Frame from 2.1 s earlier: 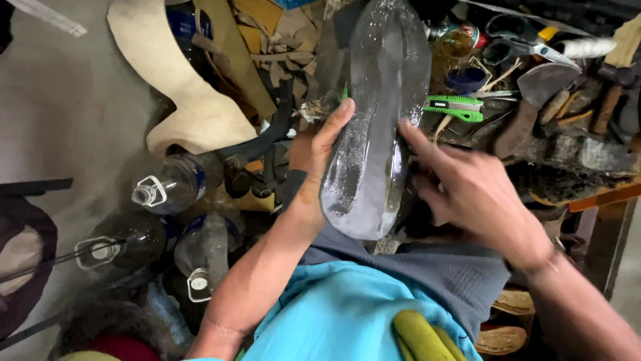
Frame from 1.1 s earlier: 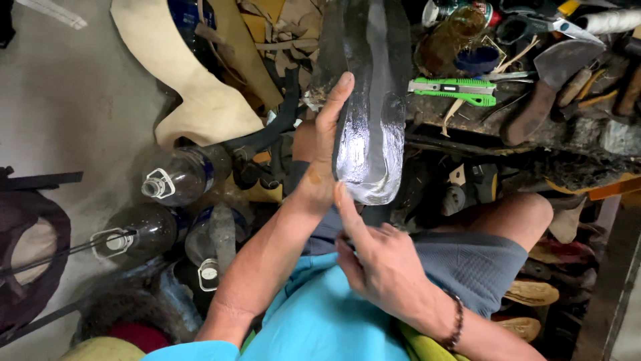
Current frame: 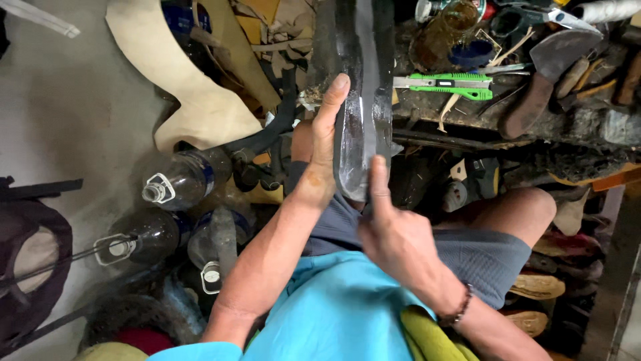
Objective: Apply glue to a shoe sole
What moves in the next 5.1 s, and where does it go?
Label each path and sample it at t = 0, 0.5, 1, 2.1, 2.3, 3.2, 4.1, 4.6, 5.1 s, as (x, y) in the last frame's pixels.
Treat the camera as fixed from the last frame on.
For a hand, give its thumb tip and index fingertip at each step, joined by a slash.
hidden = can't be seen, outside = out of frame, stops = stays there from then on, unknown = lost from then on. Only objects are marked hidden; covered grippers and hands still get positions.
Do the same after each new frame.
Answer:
black shoe sole: (364, 95) (362, 91) (351, 80) (350, 119) (354, 121) (365, 137) (372, 140) (372, 145) (344, 130)
left hand: (353, 75)/(376, 89) (340, 80)/(379, 87) (326, 78)/(372, 70) (321, 107)/(372, 102) (323, 106)/(378, 100) (331, 122)/(392, 138) (349, 121)/(388, 134) (348, 127)/(380, 130) (314, 124)/(361, 117)
right hand: (361, 225)/(377, 161) (355, 233)/(339, 181) (516, 71)/(487, 18) (536, 1)/outside outside (441, 137)/(417, 73) (433, 193)/(385, 154) (455, 171)/(378, 143) (509, 21)/(442, 8)

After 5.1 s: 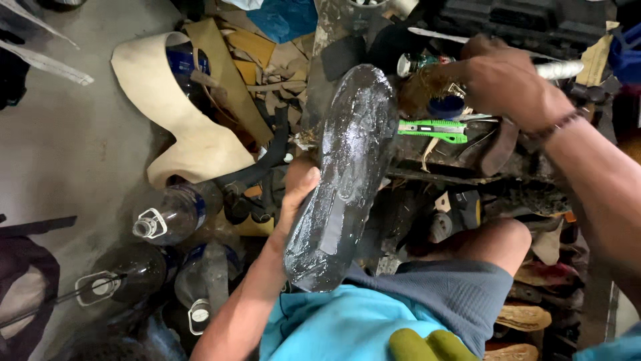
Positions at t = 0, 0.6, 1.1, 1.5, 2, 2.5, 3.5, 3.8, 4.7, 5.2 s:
black shoe sole: (344, 176) (345, 172) (363, 159) (367, 163) (358, 164) (362, 165) (372, 171) (378, 177) (376, 162) (369, 159)
left hand: (317, 171)/(359, 165) (320, 165)/(366, 166) (339, 153)/(364, 166) (344, 157)/(377, 168) (339, 170)/(362, 160) (340, 156)/(376, 158) (346, 190)/(359, 172) (353, 181)/(388, 178) (351, 163)/(382, 183) (345, 148)/(377, 152)
right hand: (481, 86)/(425, 72) (476, 71)/(439, 60) (409, 230)/(376, 180) (400, 248)/(362, 213) (396, 258)/(349, 228) (413, 229)/(365, 193) (446, 162)/(424, 113) (454, 142)/(431, 69) (380, 250)/(343, 221) (397, 276)/(357, 256)

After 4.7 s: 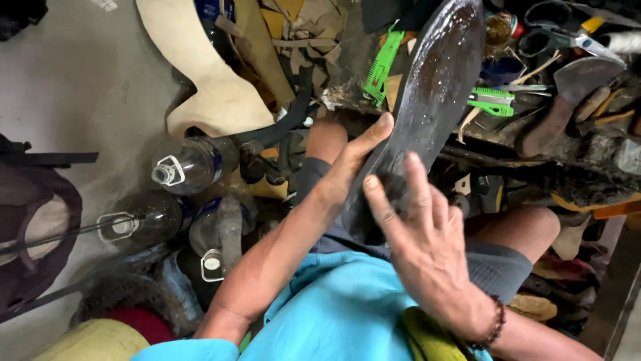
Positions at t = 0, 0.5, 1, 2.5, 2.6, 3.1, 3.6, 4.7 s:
black shoe sole: (419, 118) (413, 114) (428, 120) (595, 167) (590, 148) (531, 133) outside outside
left hand: (391, 118)/(422, 143) (387, 99)/(421, 108) (393, 109)/(430, 110) (546, 178)/(557, 115) (511, 156)/(523, 98) (316, 130)/(315, 118) (315, 128)/(309, 118) (282, 145)/(277, 140)
right hand: (408, 216)/(373, 181) (418, 246)/(381, 221) (470, 176)/(449, 127) (518, 265)/(602, 211) (504, 252)/(592, 196) (462, 231)/(532, 179) outside outside

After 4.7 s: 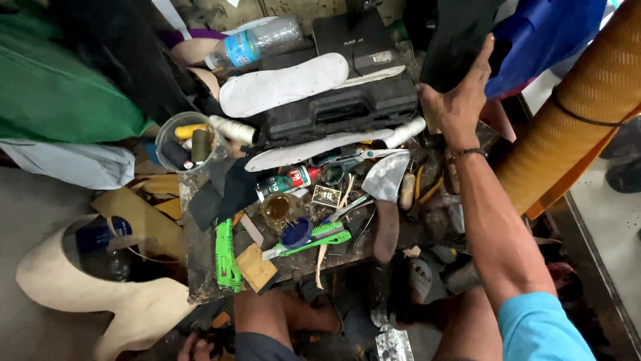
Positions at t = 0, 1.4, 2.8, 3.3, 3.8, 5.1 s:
black shoe sole: (459, 40) (431, 65) hidden hidden hidden hidden
left hand: (201, 336)/(198, 329) (197, 349)/(190, 350) (424, 324)/(414, 297) (429, 352)/(431, 319) outside/(437, 333) outside/(455, 342)
right hand: (420, 87)/(495, 39) (502, 137)/(559, 112) (469, 259)/(491, 270) (441, 349)/(464, 331) (437, 330)/(480, 312) (524, 321)/(548, 290)

